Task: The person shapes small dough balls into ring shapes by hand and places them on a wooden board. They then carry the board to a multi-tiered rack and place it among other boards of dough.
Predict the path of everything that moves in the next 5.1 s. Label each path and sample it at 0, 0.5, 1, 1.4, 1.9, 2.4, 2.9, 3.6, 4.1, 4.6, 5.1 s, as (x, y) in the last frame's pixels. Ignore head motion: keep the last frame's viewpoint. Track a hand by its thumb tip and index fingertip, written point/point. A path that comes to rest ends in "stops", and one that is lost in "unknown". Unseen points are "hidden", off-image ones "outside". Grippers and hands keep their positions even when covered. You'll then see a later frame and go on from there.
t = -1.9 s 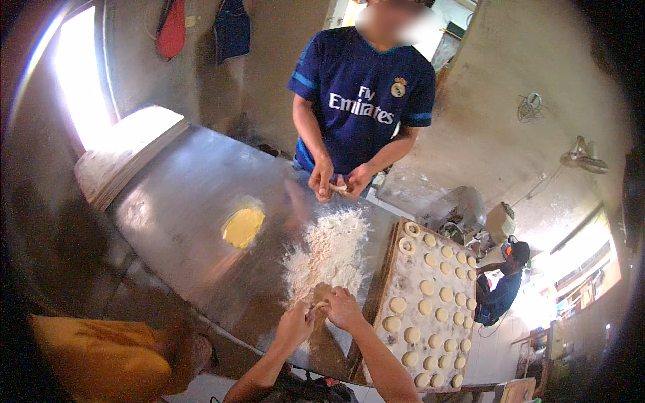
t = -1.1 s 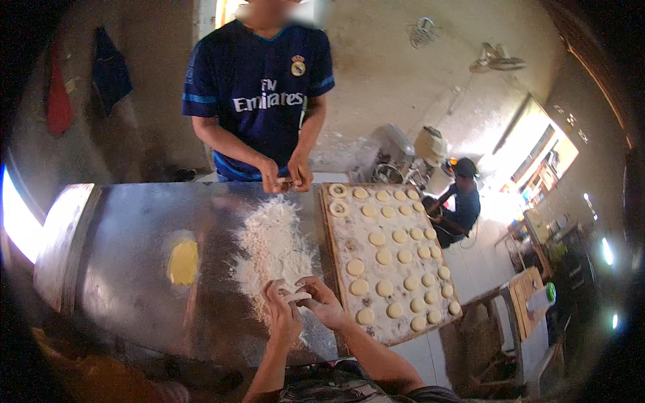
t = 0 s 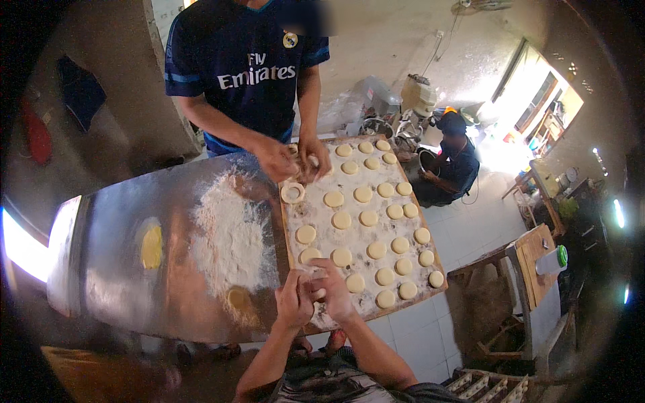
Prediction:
dough piece: (314, 285) (330, 300) (317, 308) (320, 315) stops
dough piece: (309, 256) (309, 256) (309, 256) (311, 279) (228, 267) stops
dough piece: (350, 284) (350, 284) (350, 284) (368, 278) (269, 260) (251, 267) (242, 262) (285, 282) (324, 277) (327, 272) (311, 278)
left hand: (304, 277)/(304, 276) (329, 298)/(325, 289) (314, 308)/(294, 287) (331, 290)/(323, 279) (235, 270)/(231, 263) (238, 272)/(236, 268) (235, 265)/(228, 252) (270, 267)/(270, 265) (305, 265)/(308, 261) (323, 261)/(312, 250) (311, 286)/(296, 257)
right hand: (307, 286)/(302, 261) (334, 298)/(326, 277) (328, 302)/(337, 279) (367, 284)/(375, 273) (260, 269)/(261, 258) (246, 270)/(253, 259) (241, 253)/(246, 230) (277, 264)/(284, 235) (335, 252)/(326, 241) (328, 258)/(327, 249) (317, 275)/(330, 258)

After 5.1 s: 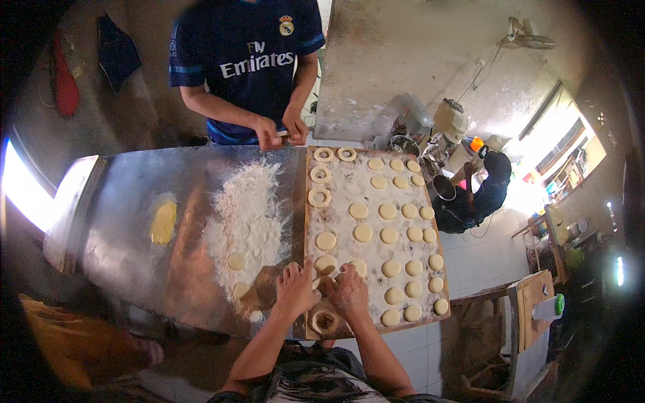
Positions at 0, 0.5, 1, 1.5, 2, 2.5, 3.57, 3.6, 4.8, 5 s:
dough piece: (326, 264) (321, 243) (243, 253) (239, 257) (235, 262) stops
dough piece: (358, 268) (347, 259) (266, 250) (272, 251) (289, 260) (339, 281) (388, 300) (384, 296) (356, 287) (356, 287)
left hand: (319, 292)/(310, 261) (328, 258)/(328, 245) (253, 256)/(248, 247) (268, 255)/(266, 242) (274, 249)/(288, 252) (334, 273)/(336, 270) (378, 287)/(374, 272) (380, 286)/(376, 273) (333, 249)/(318, 224) (336, 251)/(334, 238)
right hand: (327, 282)/(344, 268) (347, 262)/(355, 253) (271, 256)/(276, 249) (277, 253)/(283, 232) (303, 262)/(303, 252) (342, 285)/(337, 262) (377, 290)/(383, 272) (377, 292)/(383, 274) (396, 271)/(405, 260) (384, 264)/(388, 254)

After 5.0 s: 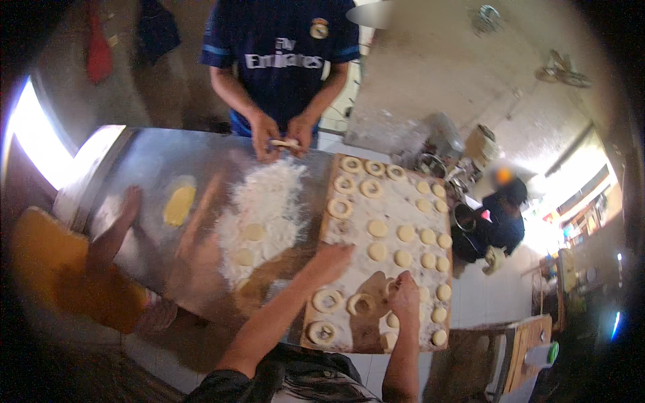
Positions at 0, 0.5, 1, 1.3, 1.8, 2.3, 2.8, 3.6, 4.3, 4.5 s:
dough piece: (341, 254) (253, 249) (258, 252) (261, 254) (265, 258) stops
dough piece: (396, 285) (285, 241) (276, 247) (279, 252) (303, 263) (349, 282) (340, 260) (330, 269) stops
dough piece: (377, 252) (377, 252) (377, 252) (377, 252) (377, 252) (377, 252) (377, 252) (379, 251) (268, 267) (261, 257)
dough piece: (403, 320) (403, 320) (403, 320) (403, 320) (403, 320) (403, 320) (403, 320) (415, 317) (360, 272) (289, 230)
left hand: (349, 264)/(349, 251) (265, 253)/(263, 242) (280, 256)/(279, 242) (277, 252)/(277, 238) (305, 260)/(306, 256) (336, 262)/(338, 252) (339, 251)/(331, 233) (376, 256)/(370, 245) (279, 282)/(279, 266) (271, 264)/(268, 249)
right hand: (393, 286)/(399, 277) (285, 242)/(292, 232) (290, 241)/(296, 225) (290, 258)/(290, 236) (311, 267)/(314, 242) (375, 262)/(359, 247) (346, 240)/(343, 233) (412, 322)/(416, 321) (353, 275)/(361, 266) (287, 231)/(291, 226)

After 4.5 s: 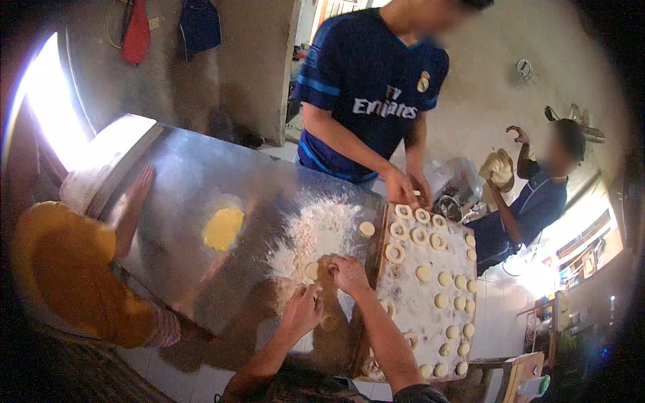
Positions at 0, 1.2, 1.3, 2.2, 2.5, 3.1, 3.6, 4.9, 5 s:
dough piece: (314, 296) hidden hidden (327, 322) stops
dough piece: (333, 266) (390, 327) (393, 328) (431, 360) (428, 349) (404, 342) stops
dough piece: (428, 369) (428, 369) (428, 369) (428, 369) (428, 369) (428, 369) (434, 363) (329, 287) (330, 290)
left hand: (320, 301)/(317, 286) (380, 326)/(380, 317) (380, 322)/(378, 318) (424, 347)/(425, 342) (426, 352)/(423, 339) (383, 362)/(387, 332) (422, 380)/(427, 371) (325, 288)/(325, 275) (329, 290)/(324, 276)
right hand: (333, 268)/(337, 263) (398, 304)/(392, 289) (393, 324)/(399, 298) (420, 354)/(424, 329) (428, 351)/(426, 330) (392, 362)/(411, 341) (432, 364)/(438, 359) (327, 288)/(335, 261) (349, 294)/(342, 270)

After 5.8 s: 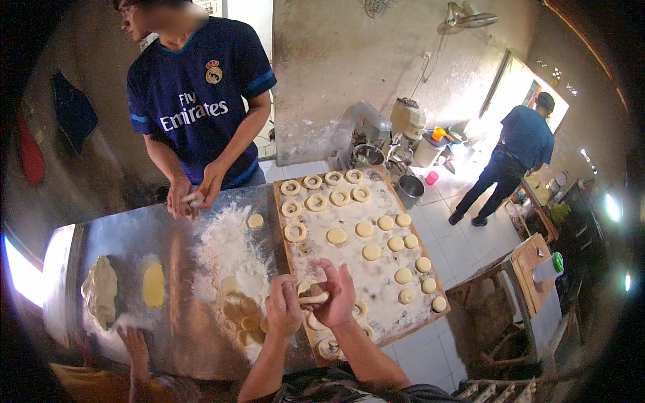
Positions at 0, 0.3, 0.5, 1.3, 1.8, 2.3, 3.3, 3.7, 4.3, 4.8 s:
dough piece: (312, 298) (331, 288) (348, 281) (330, 279) hidden hidden (336, 285) stops
dough piece: (406, 296) (406, 296) (406, 296) (406, 296) (407, 289) (340, 279) (234, 287) (237, 304) (305, 319) (380, 321)
left hand: (291, 285)/(292, 279) (319, 277)/(320, 271) (336, 273)/(331, 266) (327, 286)/(312, 260) (362, 263)/(346, 248) (306, 272)/(307, 261) (244, 292)/(234, 283) (221, 294)/(224, 280) (276, 300)/(282, 296) (357, 303)/(360, 305)
right hand: (325, 274)/(303, 258) (340, 271)/(326, 258) (354, 260)/(336, 252) (334, 282)/(346, 255) (399, 290)/(407, 284) (346, 279)/(347, 267) (241, 277)/(244, 262) (248, 296)/(252, 288) (306, 306)/(293, 281) (392, 298)/(374, 285)

